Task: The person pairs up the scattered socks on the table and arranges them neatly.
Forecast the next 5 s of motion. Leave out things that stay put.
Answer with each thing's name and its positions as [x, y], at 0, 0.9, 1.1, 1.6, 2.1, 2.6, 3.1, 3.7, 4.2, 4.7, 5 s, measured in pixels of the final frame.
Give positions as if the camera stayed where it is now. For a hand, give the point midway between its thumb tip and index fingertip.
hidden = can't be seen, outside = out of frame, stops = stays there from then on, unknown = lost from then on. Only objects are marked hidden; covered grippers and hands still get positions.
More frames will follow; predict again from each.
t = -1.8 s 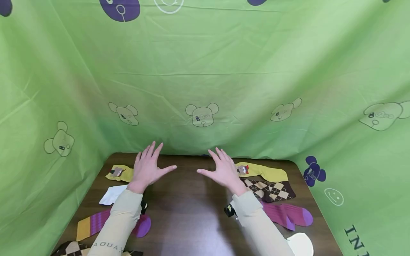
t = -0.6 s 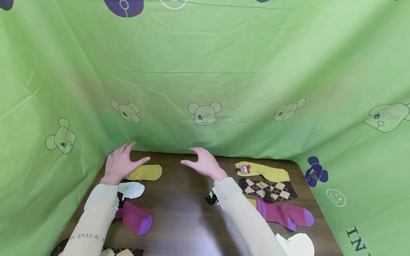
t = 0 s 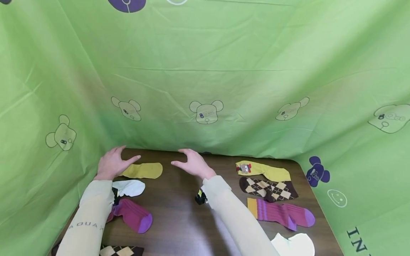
yellow sock with cartoon figure: [138, 171] [136, 169] [137, 169] [150, 171] [154, 172] [159, 180] [163, 177] [168, 172] [177, 167] [187, 164] [192, 164]
left hand: [134, 152] [131, 172] [133, 173] [142, 175] [134, 174] [139, 177] [142, 170] [147, 161] [154, 158] [162, 158] [168, 158]
right hand: [179, 157] [171, 175] [171, 175] [176, 176] [176, 182] [185, 178] [189, 178] [190, 173] [203, 162] [215, 160] [221, 161]

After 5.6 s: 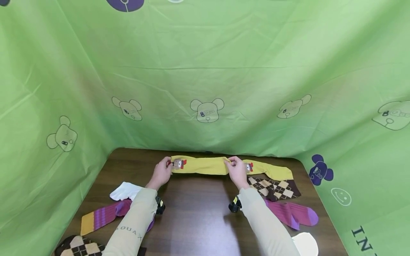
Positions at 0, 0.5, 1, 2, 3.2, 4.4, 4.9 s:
left hand: [175, 162] [179, 165] [180, 168] [184, 174] [193, 163] [220, 174] [235, 167]
right hand: [230, 161] [234, 164] [235, 167] [233, 172] [235, 162] [271, 161] [284, 164]

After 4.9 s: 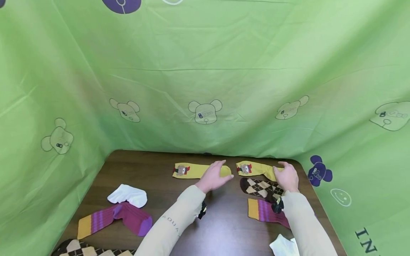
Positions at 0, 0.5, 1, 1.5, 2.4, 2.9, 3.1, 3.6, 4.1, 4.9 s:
yellow sock with cartoon figure: [263, 169] [263, 169] [264, 169] [258, 170] [256, 172] [255, 168] [256, 166] [261, 162] [256, 163] [245, 160]
left hand: [233, 169] [241, 171] [244, 178] [245, 181] [240, 185] [241, 185] [242, 181] [245, 167] [250, 168] [227, 163]
right hand: [283, 166] [286, 174] [279, 176] [273, 178] [283, 175] [281, 161] [281, 155] [277, 148] [270, 146] [269, 147]

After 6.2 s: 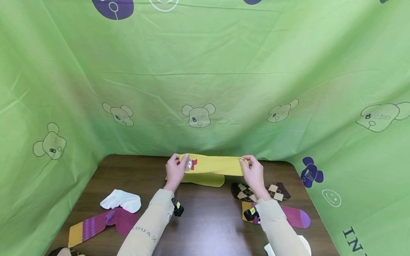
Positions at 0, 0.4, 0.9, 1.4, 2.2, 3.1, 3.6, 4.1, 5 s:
yellow sock with cartoon figure: [213, 164] [204, 167] [199, 170] [196, 171] [196, 174] [196, 172] stops
left hand: [188, 159] [181, 160] [177, 159] [171, 165] [173, 172] [178, 173] [177, 172] [178, 170] [189, 161]
right hand: [246, 159] [237, 163] [230, 165] [228, 167] [227, 175] [223, 175] [224, 173] [224, 172] [229, 165]

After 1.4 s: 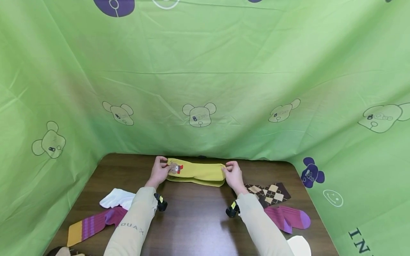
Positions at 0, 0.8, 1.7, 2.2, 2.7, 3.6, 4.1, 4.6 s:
left hand: [172, 164] [173, 171] [178, 172] [177, 171] [178, 170] [189, 161] [198, 161] [208, 167]
right hand: [229, 167] [228, 175] [224, 175] [225, 172] [224, 172] [230, 165] [235, 163] [248, 163]

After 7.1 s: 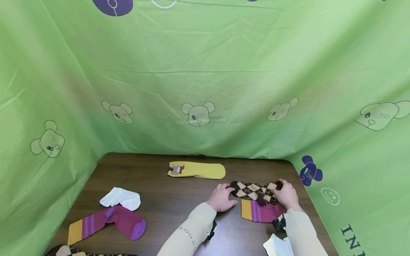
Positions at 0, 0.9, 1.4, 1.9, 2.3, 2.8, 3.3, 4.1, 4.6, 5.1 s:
brown argyle sock: [257, 192] [250, 190] [247, 190] [244, 189] [243, 188] [244, 186] [241, 186] [236, 183] [233, 182] [225, 180]
left hand: [240, 196] [234, 189] [233, 186] [227, 186] [224, 186] [224, 183] [221, 183] [213, 180] [208, 178] [197, 175]
right hand: [283, 185] [277, 186] [275, 184] [273, 181] [272, 179] [272, 177] [270, 176] [267, 173] [264, 172] [258, 172]

